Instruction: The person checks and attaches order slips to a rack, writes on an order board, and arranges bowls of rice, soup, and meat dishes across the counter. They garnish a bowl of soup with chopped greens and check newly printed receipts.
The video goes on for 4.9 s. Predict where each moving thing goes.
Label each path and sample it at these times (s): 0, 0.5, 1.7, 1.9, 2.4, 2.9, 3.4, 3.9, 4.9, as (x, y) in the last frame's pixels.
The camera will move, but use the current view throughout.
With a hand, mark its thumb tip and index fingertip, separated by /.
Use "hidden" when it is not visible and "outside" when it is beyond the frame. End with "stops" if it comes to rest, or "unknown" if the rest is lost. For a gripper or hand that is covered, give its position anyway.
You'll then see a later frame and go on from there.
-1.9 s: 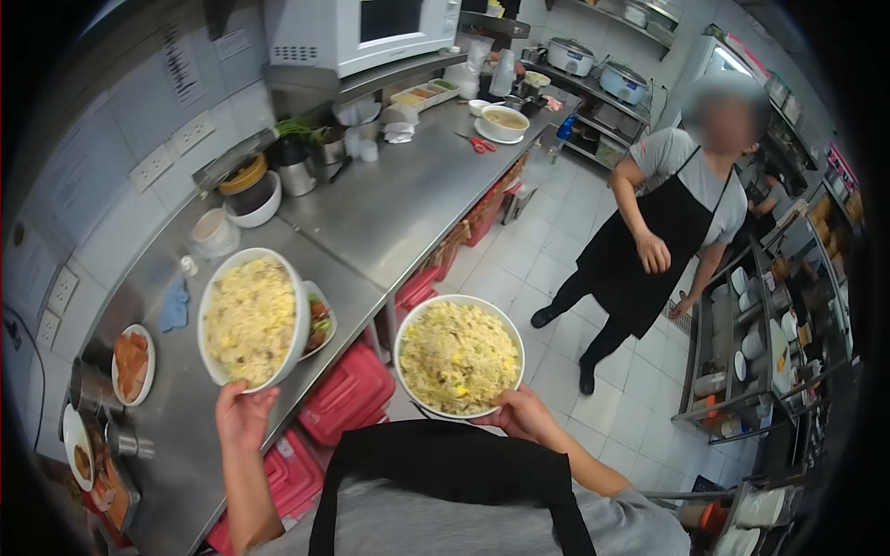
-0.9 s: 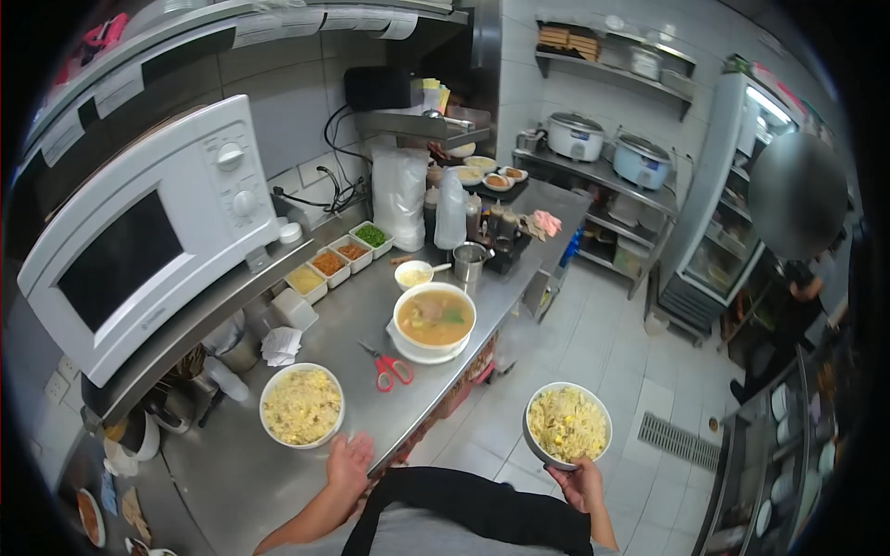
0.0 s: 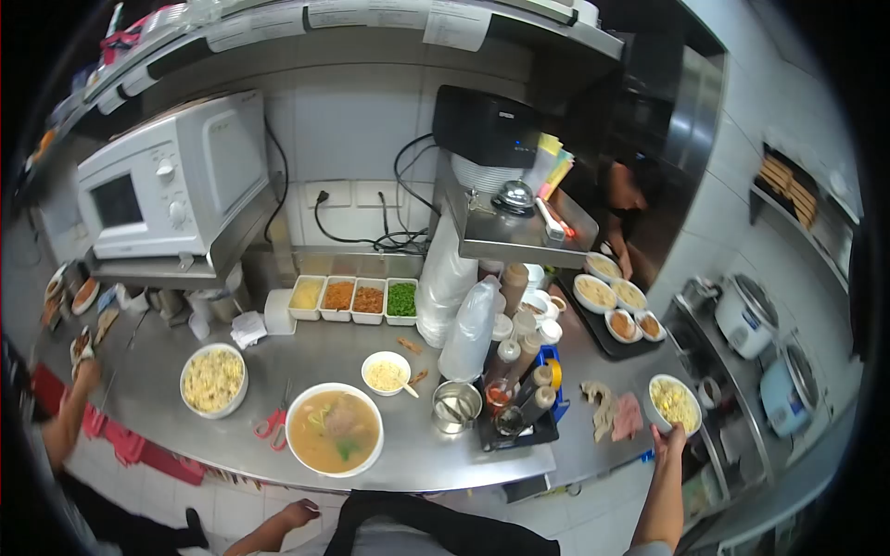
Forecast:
white bowl of fried rice: (674, 404) (652, 376) (649, 372) (649, 372) (649, 372) hidden hidden hidden hidden
square dish of meat and broccoli: (288, 346) (288, 346) (288, 346) (288, 346) (288, 346) (292, 348) (295, 339) (555, 494) (663, 367)
square dish of meat and broccoli: (144, 369) (144, 369) (144, 369) (144, 369) (144, 369) (156, 394) (156, 408) (263, 475) (634, 378)
left hand: (318, 517)/(315, 511) outside (295, 506)/(299, 511) (313, 493)/(312, 484) (266, 508)/(272, 510) (155, 422)/(156, 428) (151, 433)/(155, 426) (240, 511)/(244, 494) (624, 391)/(624, 386)
right hand: (675, 420)/(670, 415) (653, 388)/(648, 385) (509, 460)/(506, 449) (437, 460)/(439, 454) (334, 332)/(331, 333) (319, 339)/(316, 342) (338, 333)/(330, 327) (599, 491)/(586, 482) (669, 398)/(667, 396)

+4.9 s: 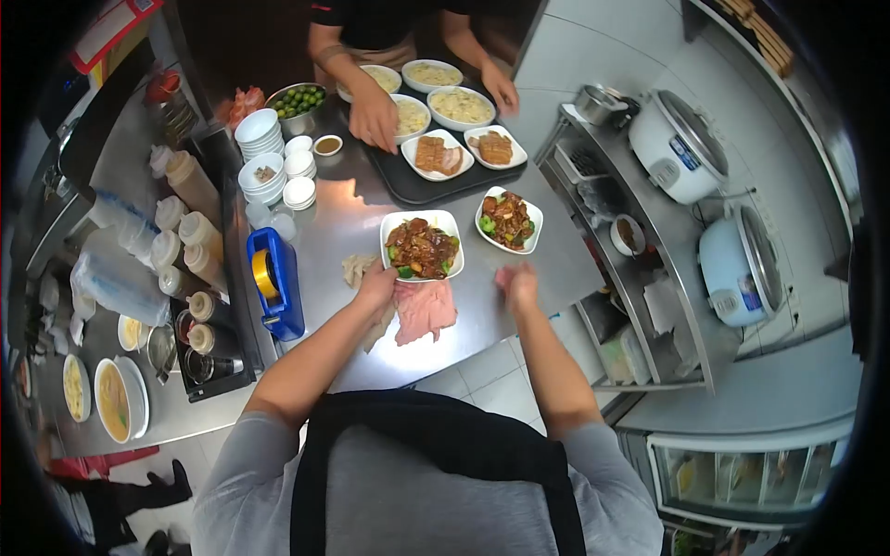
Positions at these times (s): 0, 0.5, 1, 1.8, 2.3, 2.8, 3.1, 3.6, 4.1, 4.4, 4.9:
square dish of meat and broccoli: (421, 246) (389, 187) stops
white paper order slip: hidden hidden hidden (106, 437) (175, 411) stops
left hand: (397, 273)/(403, 261) (396, 287)/(367, 255) (282, 493)/(262, 484) (222, 514)/(213, 513) (179, 438)/(166, 426) (175, 436)/(164, 424) (178, 435)/(166, 422) (176, 426)/(167, 414) (174, 428)/(166, 413) (178, 436)/(165, 422) (177, 435)/(167, 424)
right hand: (514, 267)/(514, 260) (422, 320)/(422, 310) (26, 269)/(20, 266) (118, 440)/(103, 425) (185, 407)/(175, 393) (189, 428)/(180, 408) stops

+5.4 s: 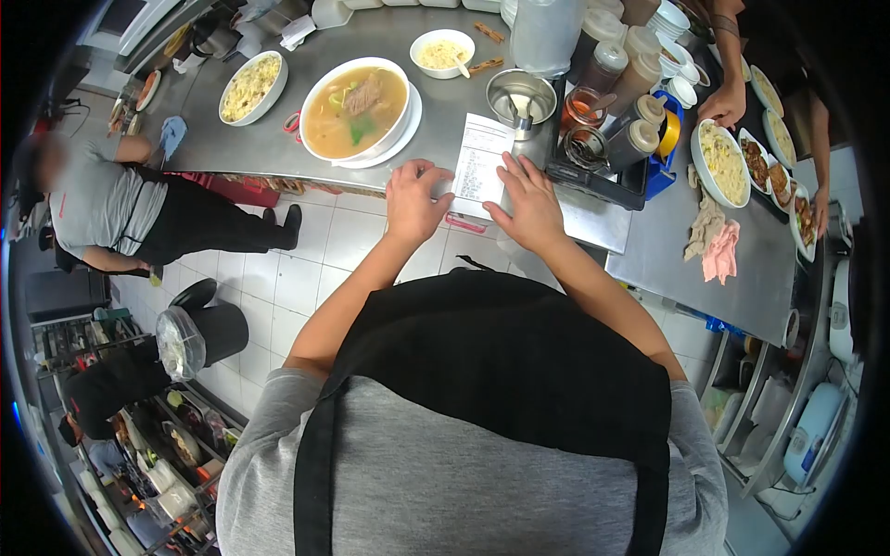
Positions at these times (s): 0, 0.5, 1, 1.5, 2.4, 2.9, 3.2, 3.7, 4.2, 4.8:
left hand: (447, 198)/(449, 177) (447, 194)/(453, 176) (431, 191)/(436, 173) (452, 198)/(454, 179) (444, 226)/(450, 197) (457, 132)/(453, 110) (465, 136)/(459, 126) (457, 135)/(455, 134) (244, 198)/(237, 171) (228, 238)/(223, 224)
right hand: (492, 204)/(504, 171) (492, 202)/(501, 164) (492, 203)/(501, 164) (491, 202)/(501, 163) (491, 202)/(500, 163) (491, 202)/(500, 163) (491, 202)/(500, 164) (492, 202)/(485, 172) unknown

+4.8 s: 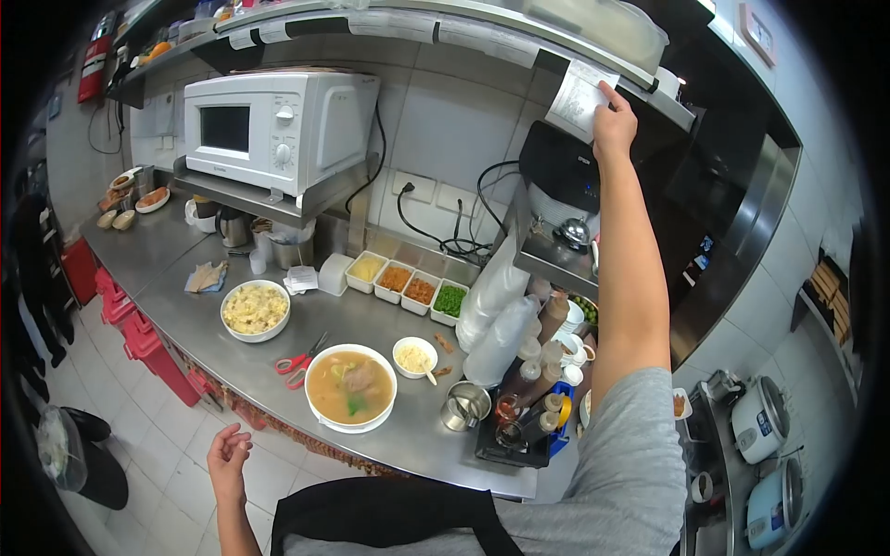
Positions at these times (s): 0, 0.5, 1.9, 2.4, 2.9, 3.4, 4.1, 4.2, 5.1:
white paper order slip: (577, 100) (593, 87) hidden hidden hidden hidden hidden hidden hidden
pinch of chopped greens: hidden hidden (449, 304) (434, 284) (365, 334) (349, 377) stops
left hand: (245, 443)/(238, 427) (295, 433)/(289, 419) (317, 399)/(310, 391) (258, 369)/(243, 357) (240, 345)/(223, 329) stops
right hand: (600, 107)/(600, 84) (536, 59)/(524, 45) (443, 295)/(445, 295) (428, 276)/(425, 274) (350, 326)/(349, 322) (407, 272)/(402, 273) (387, 257)/(398, 257) (372, 261)/(386, 260) (380, 238)/(381, 241)

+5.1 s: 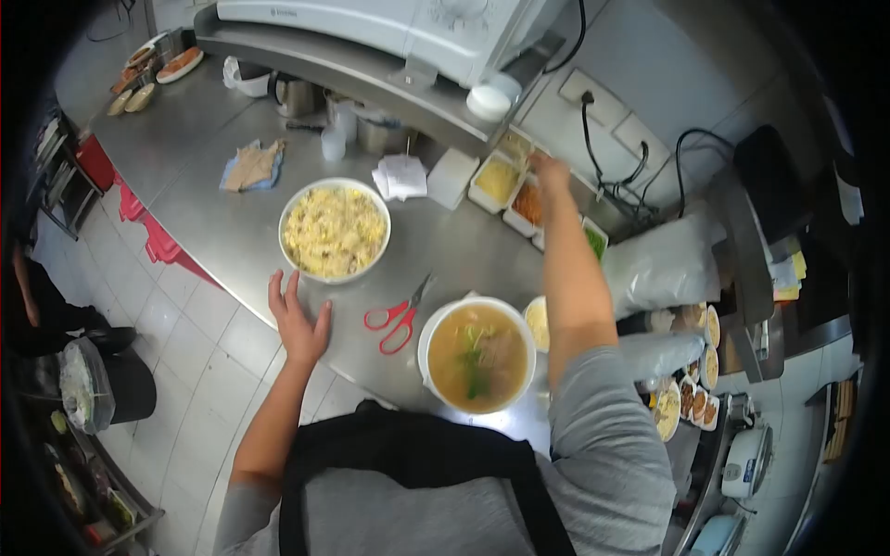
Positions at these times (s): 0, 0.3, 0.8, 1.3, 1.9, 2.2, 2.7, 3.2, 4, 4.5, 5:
white bowl of soup on a plate: (478, 357) (478, 357) (478, 357) (478, 357) (478, 357) (478, 357) (478, 356) (482, 363) (486, 399) (543, 526) (630, 549)
red-handled scissors: (399, 318) (399, 318) (399, 318) (399, 318) (399, 318) (399, 318) (399, 318) (381, 294) (389, 288) stops
wooden clothespin: hidden hidden hidden hidden (359, 369) (327, 409) (415, 318) (414, 326) stops
pinch of pale ginger strips: (530, 157) (562, 240) (512, 348) hidden hidden hidden hidden hidden hidden hidden hidden
left hand: (324, 304)/(295, 274) (330, 306)/(298, 275) (298, 324)/(261, 306) (357, 411)/(364, 414) (355, 374)/(358, 372) (315, 417)/(318, 417) (405, 308)/(391, 306) (379, 331)/(382, 308) (438, 387)/(440, 383) (511, 525)/(508, 508) (619, 534)/(608, 530)
right hand: (532, 150)/(530, 153) (568, 234)/(563, 234) (520, 349)/(527, 344) (509, 435)/(516, 433) (513, 451)/(517, 439) (524, 445)/(531, 435) (531, 381)/(521, 374) (548, 367)/(524, 353) (549, 404)/(530, 386) (590, 526)/(578, 509) (648, 554)/(639, 542)

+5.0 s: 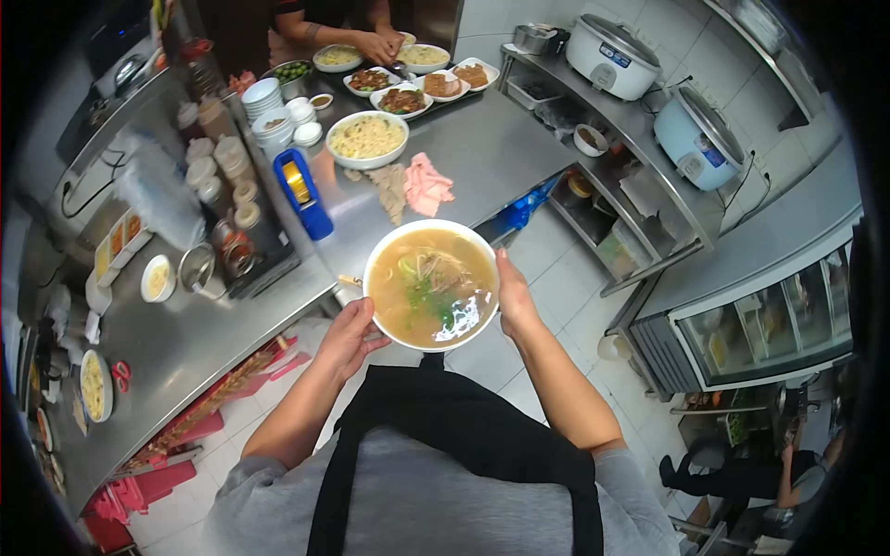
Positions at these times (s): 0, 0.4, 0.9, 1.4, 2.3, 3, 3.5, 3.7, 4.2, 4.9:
white bowl of soup on a plate: (432, 285) (515, 168) (512, 127) (503, 124) stops
pink cloth: (427, 183) (427, 183) (427, 183) (427, 183) (369, 224) stops
left hand: (367, 298)/(381, 301) (479, 171)/(474, 182) (495, 129)/(490, 143) (493, 124)/(476, 141) (435, 457)/(426, 460) (293, 487)/(282, 490) (171, 468)/(167, 473) (147, 455)/(143, 458) (146, 443)/(141, 444) (111, 413)/(115, 414)
right hand: (503, 249)/(480, 252) (561, 147)/(543, 151) (536, 103)/(520, 107) (520, 98)/(510, 106) (364, 216)/(364, 202) (95, 185)/(86, 175) (30, 304)/(25, 295) unknown

